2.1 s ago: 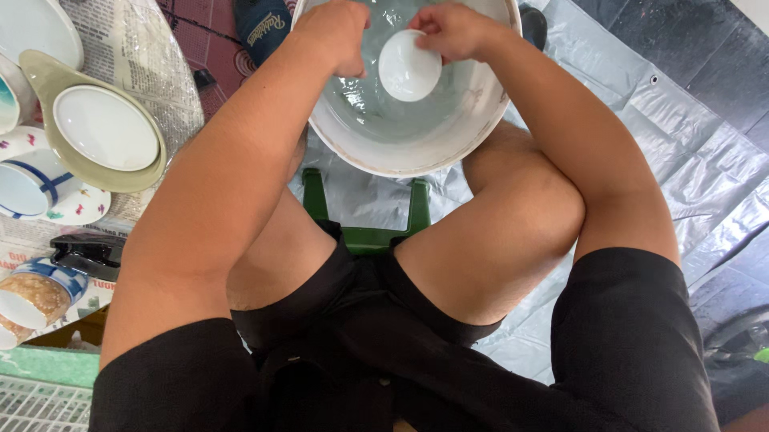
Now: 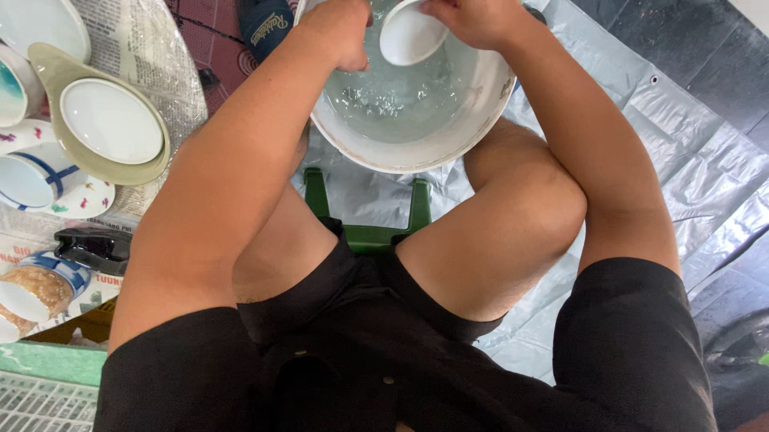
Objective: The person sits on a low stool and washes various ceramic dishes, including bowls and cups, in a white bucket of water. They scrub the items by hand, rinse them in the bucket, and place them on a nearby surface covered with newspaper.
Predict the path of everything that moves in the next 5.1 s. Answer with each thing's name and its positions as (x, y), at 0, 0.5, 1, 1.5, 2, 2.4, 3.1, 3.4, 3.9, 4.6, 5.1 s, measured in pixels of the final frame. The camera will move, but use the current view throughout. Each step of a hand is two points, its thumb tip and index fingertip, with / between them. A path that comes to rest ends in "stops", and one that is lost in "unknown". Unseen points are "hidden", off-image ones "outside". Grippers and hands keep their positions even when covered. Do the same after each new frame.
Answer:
small white shallow bowl: hidden hidden (428, 39) (429, 56) (431, 53) (430, 45) (321, 21) (93, 239) (121, 293) (104, 281) (104, 279)
left hand: (362, 71)/(366, 21) (363, 76)/(368, 27) (365, 78)/(370, 29) (364, 78)/(370, 30) (366, 79)/(372, 30) (364, 78)/(370, 30) (269, 103)/(264, 98) (86, 289)/(108, 264) (140, 303)/(161, 294) (126, 291)/(155, 289) (122, 288)/(152, 289)

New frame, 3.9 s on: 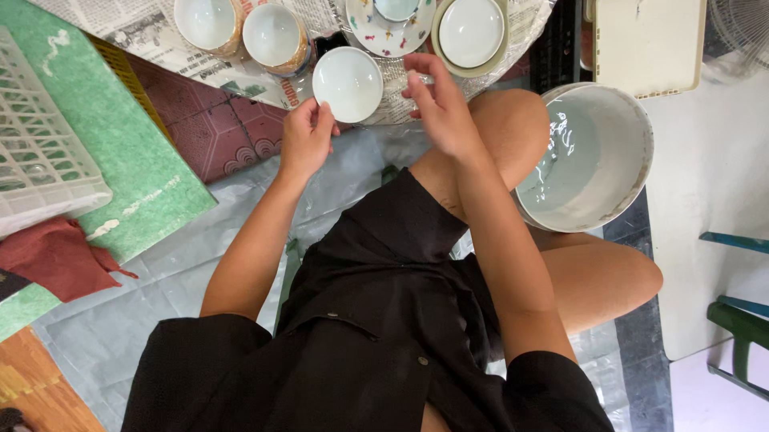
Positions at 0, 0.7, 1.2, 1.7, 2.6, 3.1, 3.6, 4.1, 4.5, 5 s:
small white shallow bowl: (347, 84) (346, 63) (346, 62) (356, 57) stops
tan patterned cup with white interior: hidden hidden hidden hidden outside (477, 68) (683, 201) (607, 173) (570, 184) (617, 177)
left hand: (328, 103)/(336, 114) (328, 84)/(330, 105) (327, 79)/(326, 103) (211, 39)/(216, 46) outside (445, 118)/(460, 103) (706, 199)/(728, 186) (606, 163)/(619, 155) (606, 165)/(630, 154) (592, 185)/(645, 168)
right hand: (410, 76)/(406, 55) (399, 103)/(402, 69) (398, 109)/(400, 78) (370, 137)/(357, 104) (243, 216)/(218, 171) (507, 111)/(482, 70) (684, 182)/(687, 165) (593, 187)/(607, 170) (584, 192)/(576, 175) (623, 183)/(619, 160)

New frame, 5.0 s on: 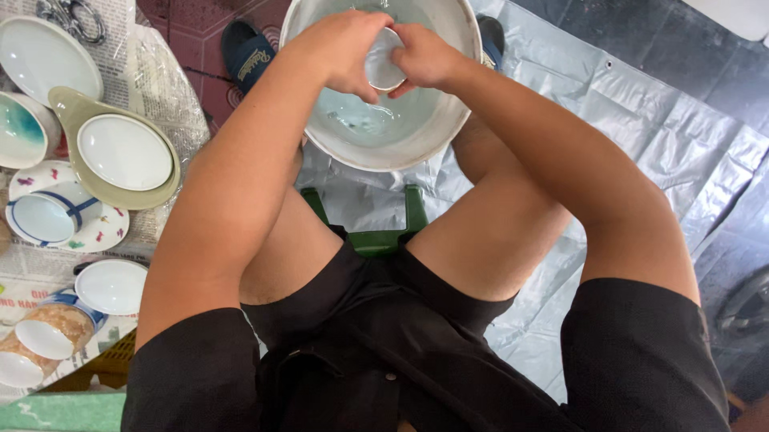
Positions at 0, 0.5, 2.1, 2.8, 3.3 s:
tan patterned cup with white interior: (384, 59) (382, 50) (381, 60) (383, 81) (371, 80)
left hand: (369, 104)/(387, 24) (372, 93)/(386, 15) (368, 74)/(363, 20) (373, 72)/(367, 31) (361, 69)/(354, 27)
right hand: (395, 54)/(376, 32) (416, 70)/(382, 55) (386, 66)/(392, 57) (378, 83)/(388, 82) (378, 91)/(378, 77)

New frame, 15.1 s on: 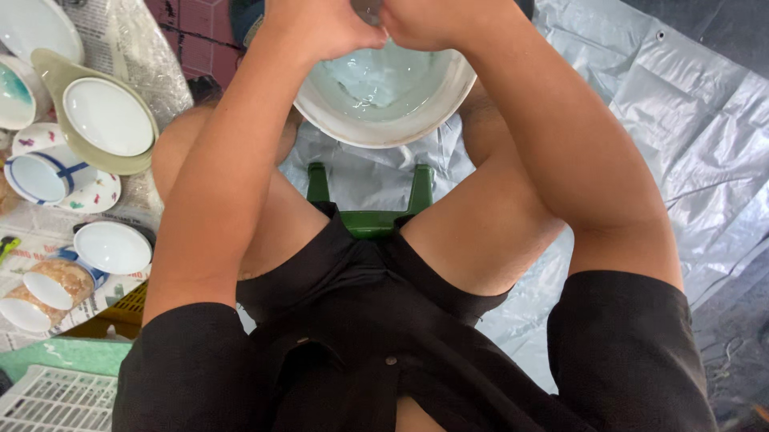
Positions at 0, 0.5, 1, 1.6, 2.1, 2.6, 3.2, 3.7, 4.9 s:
tan patterned cup with white interior: (370, 12) hidden hidden (386, 26) (363, 41) (297, 96) (160, 212) outside (42, 332)
left hand: (380, 38)/(351, 9) (388, 36)/(375, 18) (387, 45)/(362, 23) (381, 59)/(359, 24) (355, 78)/(344, 33) (363, 93)/(344, 53) (216, 226)/(105, 201) (45, 365)/outside (85, 321)/(21, 344)

